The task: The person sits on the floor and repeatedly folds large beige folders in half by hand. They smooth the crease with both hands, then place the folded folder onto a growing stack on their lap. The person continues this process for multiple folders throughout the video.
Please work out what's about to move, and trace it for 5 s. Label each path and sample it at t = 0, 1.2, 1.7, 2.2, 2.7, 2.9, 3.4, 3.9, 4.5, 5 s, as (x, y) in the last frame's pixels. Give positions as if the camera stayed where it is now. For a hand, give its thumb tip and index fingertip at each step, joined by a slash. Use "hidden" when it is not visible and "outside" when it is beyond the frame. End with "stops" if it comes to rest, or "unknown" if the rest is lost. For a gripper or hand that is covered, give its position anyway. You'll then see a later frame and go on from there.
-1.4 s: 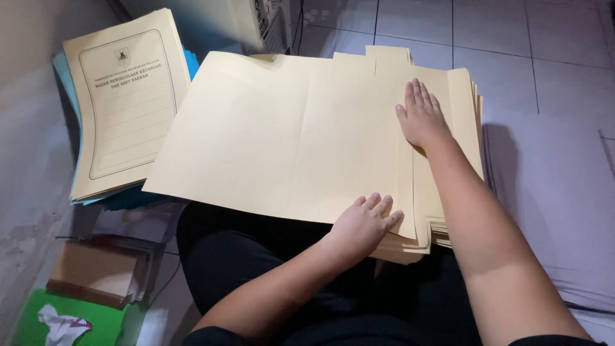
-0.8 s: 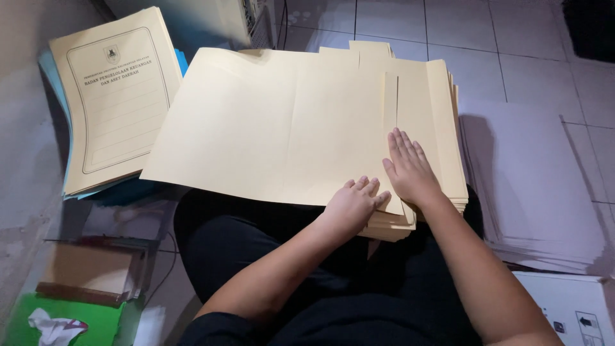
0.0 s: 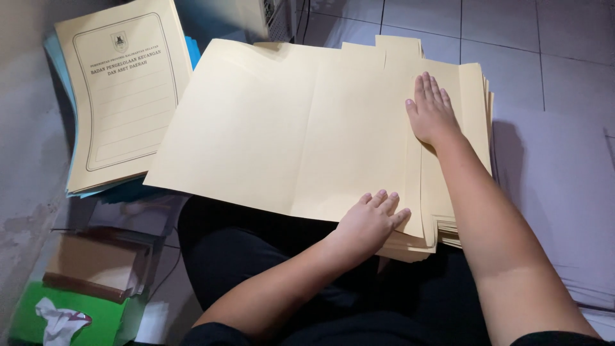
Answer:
beige printed folder: (300, 133) (482, 220) (375, 152) (378, 150) (375, 152) (395, 143) (374, 149) (381, 156) (384, 157) (379, 150)
left hand: (380, 236)/(407, 210) (402, 272)/(420, 264) (297, 120)/(285, 106) (378, 174)/(372, 146) (341, 130)/(317, 106) (345, 127)/(336, 103) (342, 125)/(320, 103) (343, 125)/(322, 104) (332, 125)/(322, 101) (333, 127)/(320, 101)
right hand: (408, 100)/(419, 81) (541, 187)/(535, 178) (433, 154)/(465, 131) (408, 162)/(417, 144) (402, 129)/(422, 113) (352, 132)/(349, 111) (417, 110)/(444, 96) (419, 179)/(448, 154) (347, 111)/(349, 89) (426, 121)/(443, 103)

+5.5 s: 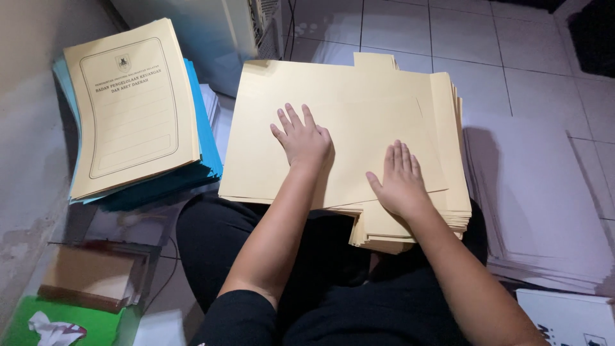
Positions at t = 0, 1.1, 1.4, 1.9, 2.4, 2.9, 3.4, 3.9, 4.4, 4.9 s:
beige printed folder: (359, 152) (360, 151) (359, 148) (380, 145) (352, 159) (353, 158) (396, 143) (351, 90) (119, 101) (134, 108)
left hand: (317, 129)/(304, 109) (343, 148)/(337, 123) (360, 175)/(354, 150) (335, 122)/(323, 102) (286, 107)/(272, 93) (310, 211)/(323, 188) (303, 203)/(321, 190) (275, 211)/(280, 192) (148, 158)/(156, 168) (143, 154)/(162, 169)
right hand: (368, 172)/(390, 150) (404, 153)/(427, 137) (394, 172)/(420, 153) (334, 140)/(337, 117) (393, 112)/(411, 96) (414, 188)/(434, 169) (444, 187)/(452, 170) (358, 166)/(349, 172) (343, 159)/(340, 155) (368, 169)/(366, 159)

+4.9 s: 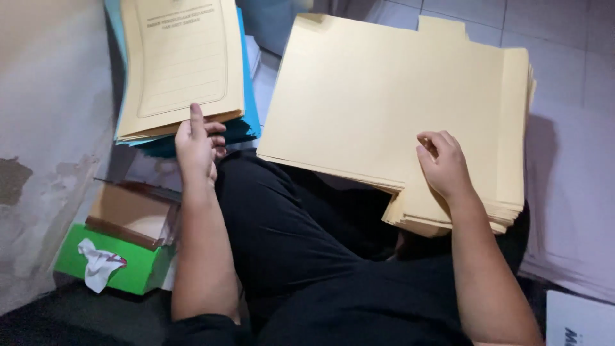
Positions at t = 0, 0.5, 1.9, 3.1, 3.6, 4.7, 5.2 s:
beige printed folder: (183, 53) (168, 49) stops
beige printed folder: (394, 115) (405, 106) (402, 110) (402, 109) (398, 106) (322, 114) (319, 106)
left hand: (192, 103)/(208, 121) (413, 217)/(421, 171) (414, 177)/(422, 160) (420, 187)/(414, 159) (410, 182)/(428, 169) (375, 186)/(383, 168) (395, 187)/(408, 169)
right hand: (419, 148)/(419, 137) (430, 222)/(440, 187) (416, 183)/(432, 152) (426, 179)/(440, 150) (428, 194)/(434, 153) (382, 198)/(378, 174) (434, 194)/(463, 156)

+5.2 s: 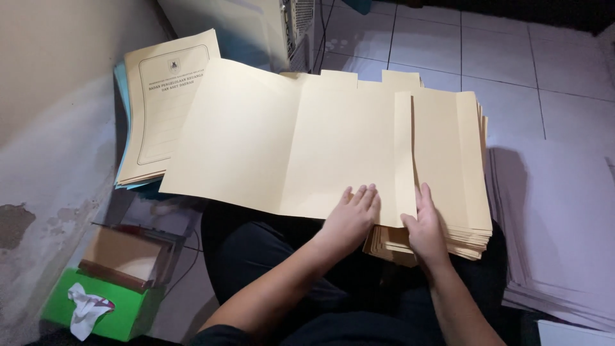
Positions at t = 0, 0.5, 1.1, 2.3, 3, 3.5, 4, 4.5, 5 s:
beige printed folder: (296, 146) (287, 140) (289, 142) (291, 143) (292, 148) (308, 159) (408, 181) (367, 154) (378, 153)
left hand: (368, 215)/(379, 198) (361, 218)/(366, 186) (368, 227)/(386, 210) (361, 228)/(385, 210) (363, 231)/(384, 210) (358, 239)/(380, 229) (316, 168)/(314, 185) (301, 130)/(284, 112) (356, 148)/(344, 128)
right hand: (402, 219)/(424, 184) (379, 213)/(380, 194) (387, 195)/(392, 172) (379, 168)/(389, 149) (385, 113)/(394, 94) (426, 196)/(431, 167) (495, 185)/(499, 197) (425, 156)/(446, 139) (368, 169)/(373, 156)

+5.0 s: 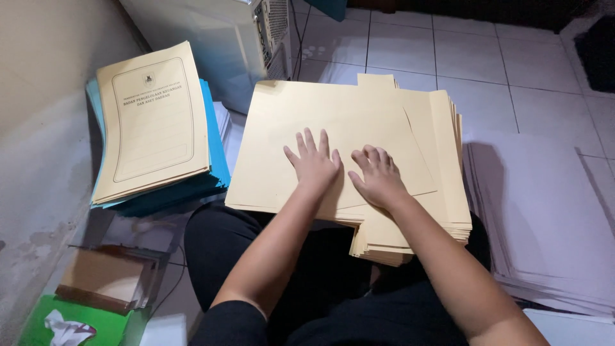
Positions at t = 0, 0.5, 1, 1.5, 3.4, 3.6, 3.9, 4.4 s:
left hand: (336, 152)/(323, 133) (326, 140)/(316, 121) (312, 136)/(291, 121) (312, 140)/(293, 124) (299, 151)/(285, 134) stops
right hand: (349, 172)/(353, 159) (328, 140)/(330, 124) (386, 128)/(405, 114) (398, 170)/(418, 153) unknown

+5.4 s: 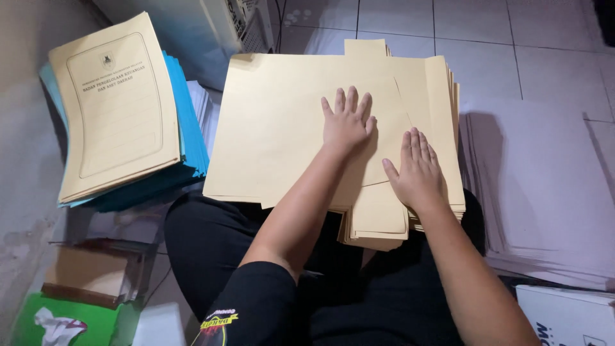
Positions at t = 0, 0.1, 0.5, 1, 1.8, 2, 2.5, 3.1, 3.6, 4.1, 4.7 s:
beige printed folder: (332, 139) (330, 138) (333, 143) (337, 151) (355, 91) (313, 90) (122, 104) (91, 105) (98, 112) stops
left hand: (371, 117)/(365, 95) (361, 111)/(352, 89) (281, 120)/(266, 102) (312, 198)/(286, 164) (239, 221)/(248, 201) (238, 238)/(245, 209) (169, 179)/(181, 191) (142, 159)/(164, 171) (246, 180)/(202, 166) (218, 174)/(206, 169) (228, 199)/(206, 172)
right hand: (384, 161)/(407, 136) (384, 161)/(407, 136) (389, 162)/(410, 142) (396, 169)/(412, 153) (370, 168)/(372, 147) (342, 169)/(341, 156) (273, 159)/(273, 151) (281, 169)/(286, 166) (351, 188)/(354, 176) (351, 202)/(363, 181) (288, 199)/(295, 170)

